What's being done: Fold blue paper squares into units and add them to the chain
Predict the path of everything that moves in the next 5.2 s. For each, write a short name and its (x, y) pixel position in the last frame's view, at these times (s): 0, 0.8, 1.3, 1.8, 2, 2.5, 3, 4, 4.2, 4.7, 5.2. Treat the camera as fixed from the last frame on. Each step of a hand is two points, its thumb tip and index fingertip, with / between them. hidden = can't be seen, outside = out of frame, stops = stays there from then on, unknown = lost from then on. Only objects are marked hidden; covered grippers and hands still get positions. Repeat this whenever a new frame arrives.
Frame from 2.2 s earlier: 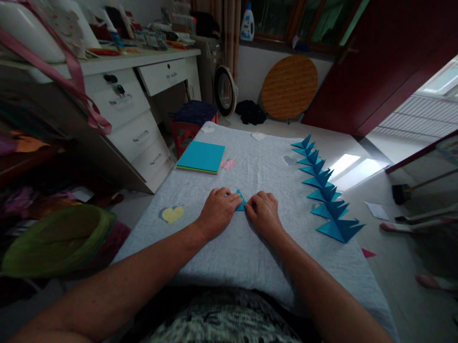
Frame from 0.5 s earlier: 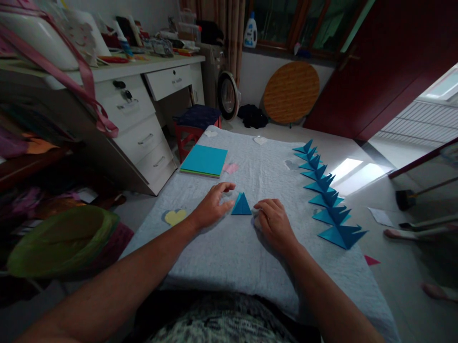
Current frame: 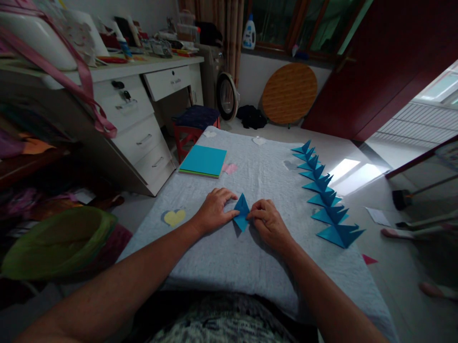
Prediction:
blue folded paper crane unit: (242, 212) (242, 217) (242, 215) (241, 225) (240, 227) (247, 218) (245, 209) (245, 217) stops
left hand: (238, 212)/(237, 202) (242, 213)/(241, 214) (246, 212)/(246, 215) (245, 224)/(252, 221) (247, 226)/(250, 220) (236, 197)/(238, 196) (246, 208)/(245, 210) (249, 210)/(246, 210) (250, 211)/(246, 210) (248, 210)/(245, 212) (249, 212)/(247, 216)
right hand: (256, 218)/(245, 221) (253, 217)/(249, 216) (252, 214)/(252, 218) (254, 218)/(250, 206) (252, 219)/(250, 216) (257, 211)/(257, 212) (254, 211)/(254, 210) (254, 209)/(254, 212) (254, 209)/(253, 213) stops

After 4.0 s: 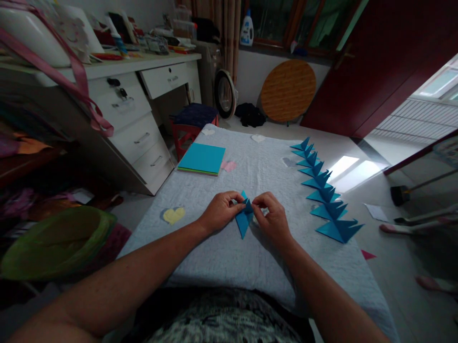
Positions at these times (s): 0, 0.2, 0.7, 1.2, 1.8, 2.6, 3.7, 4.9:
blue folded paper crane unit: (244, 213) (244, 213) (242, 214) (241, 214) (239, 214) (241, 211) (243, 202) (244, 202)

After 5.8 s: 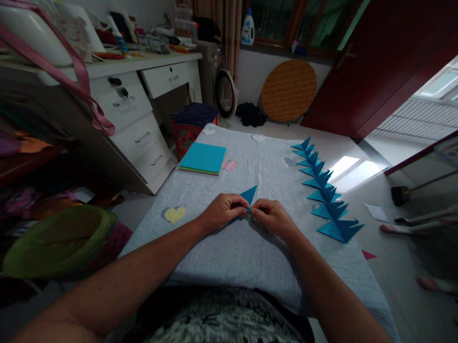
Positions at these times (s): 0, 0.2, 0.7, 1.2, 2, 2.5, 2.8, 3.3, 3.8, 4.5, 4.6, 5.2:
left hand: (248, 212)/(249, 212) (248, 212)/(249, 212) (247, 214)/(249, 213) (247, 214)/(249, 214) (252, 208)/(248, 208) (253, 205)/(247, 206) (252, 204)/(247, 205) (249, 207)/(249, 206) stops

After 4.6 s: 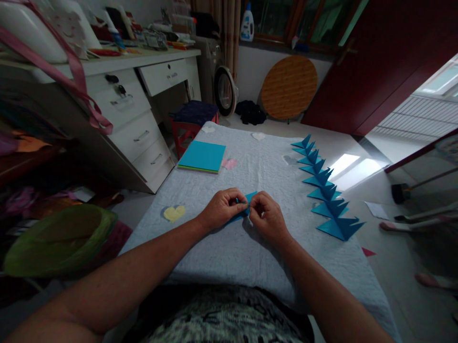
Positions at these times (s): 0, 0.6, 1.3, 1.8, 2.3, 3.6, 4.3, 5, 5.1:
blue folded paper crane unit: (243, 208) (243, 208) (241, 212) (242, 215) (242, 215) (243, 213) (254, 206) (251, 191) (251, 186)
left hand: (248, 206)/(246, 208) (248, 204)/(246, 205) (246, 206)/(247, 210) (247, 205)/(246, 210) (247, 209)/(249, 212) (251, 211)/(245, 211) (250, 204)/(250, 191) (247, 198)/(248, 191) (248, 202)/(248, 182)
right hand: (252, 209)/(252, 212) (251, 208)/(250, 211) (252, 208)/(247, 212) (252, 207)/(250, 212) (253, 211)/(252, 215) (259, 203)/(254, 201) (265, 195)/(265, 203) (272, 195)/(268, 199) (268, 200)/(266, 199)

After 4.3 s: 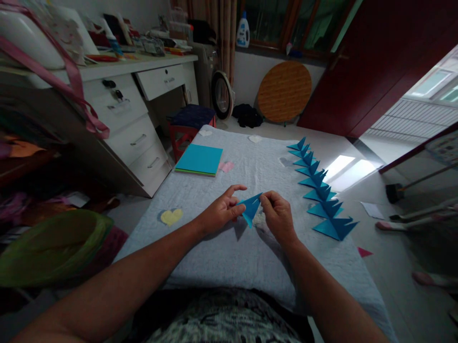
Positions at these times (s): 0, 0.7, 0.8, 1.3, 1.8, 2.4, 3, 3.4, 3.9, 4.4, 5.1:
blue folded paper crane unit: (250, 208) (248, 193) (247, 188) (257, 190) (262, 193) (244, 205) (256, 211) (328, 232) (350, 251) (343, 251) (343, 248)
left hand: (246, 206)/(247, 193) (243, 200)/(245, 193) (244, 204)/(244, 185) (254, 245)/(251, 192) (239, 203)/(236, 178) (245, 201)/(241, 203) (245, 203)/(244, 191) (247, 207)/(247, 197) (246, 208)/(246, 201) stops
right hand: (261, 196)/(261, 205) (267, 197)/(264, 201) (264, 201)/(262, 201) (255, 197)/(254, 200) (256, 200)/(257, 207) (252, 205)/(253, 201) (267, 229)/(259, 213) (329, 254)/(329, 236) (352, 267)/(352, 256) (348, 267)/(344, 257) (342, 262)/(340, 255)

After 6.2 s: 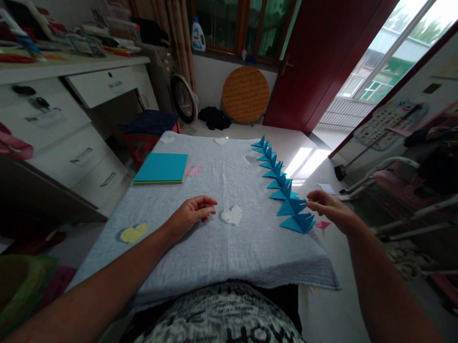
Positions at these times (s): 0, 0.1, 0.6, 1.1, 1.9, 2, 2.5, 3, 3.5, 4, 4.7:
left hand: (215, 210)/(216, 206) (215, 210)/(216, 206) (215, 209)/(216, 205) (214, 210)/(215, 206) (182, 191)/(186, 186) (172, 185)/(176, 180) (179, 181)/(179, 179) (177, 180)/(178, 179) (179, 180)/(179, 180) (180, 180)/(178, 178) (181, 187)/(180, 181)
right hand: (305, 202)/(307, 200) (300, 201)/(302, 197) (302, 202)/(299, 202) (300, 193)/(305, 197) (214, 209)/(213, 205) (214, 206)/(213, 203) stops

